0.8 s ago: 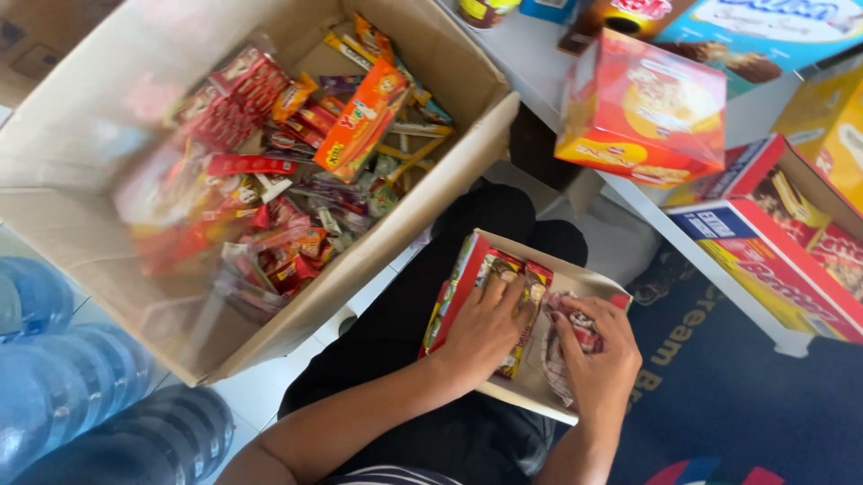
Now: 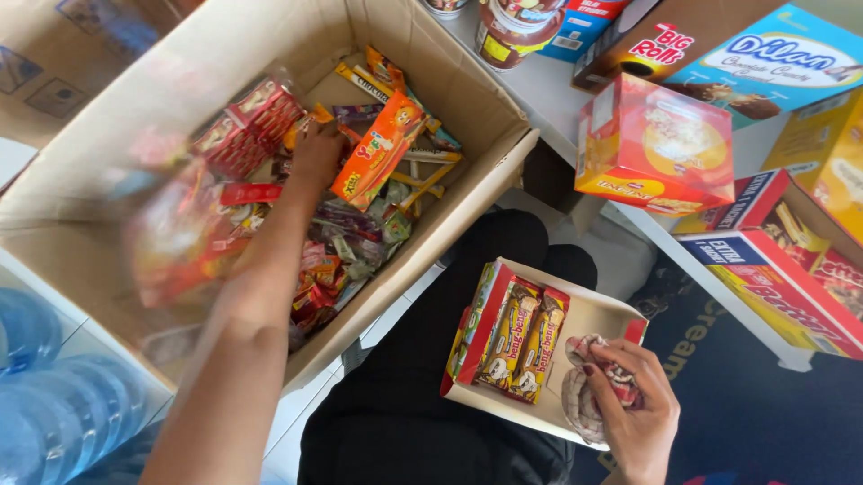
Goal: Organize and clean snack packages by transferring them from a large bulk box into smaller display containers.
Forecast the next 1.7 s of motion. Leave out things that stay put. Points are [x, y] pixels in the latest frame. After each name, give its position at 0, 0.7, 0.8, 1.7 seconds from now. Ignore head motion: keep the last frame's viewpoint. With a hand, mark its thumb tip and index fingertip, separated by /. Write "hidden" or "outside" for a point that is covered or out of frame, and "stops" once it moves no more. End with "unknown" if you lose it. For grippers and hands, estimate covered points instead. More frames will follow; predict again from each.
crumpled red and beige cloth: [597, 385] [596, 376] [592, 366] [611, 363]
pink, red and yellow snack bar: hidden [344, 109] [373, 148] [574, 355]
left hand: [339, 152]/[345, 141] [337, 110]/[338, 84] [354, 144]/[376, 133] [550, 345]/[589, 308]
right hand: [590, 371]/[597, 350] [590, 358]/[598, 332] [584, 356]/[600, 322] [595, 353]/[616, 329]

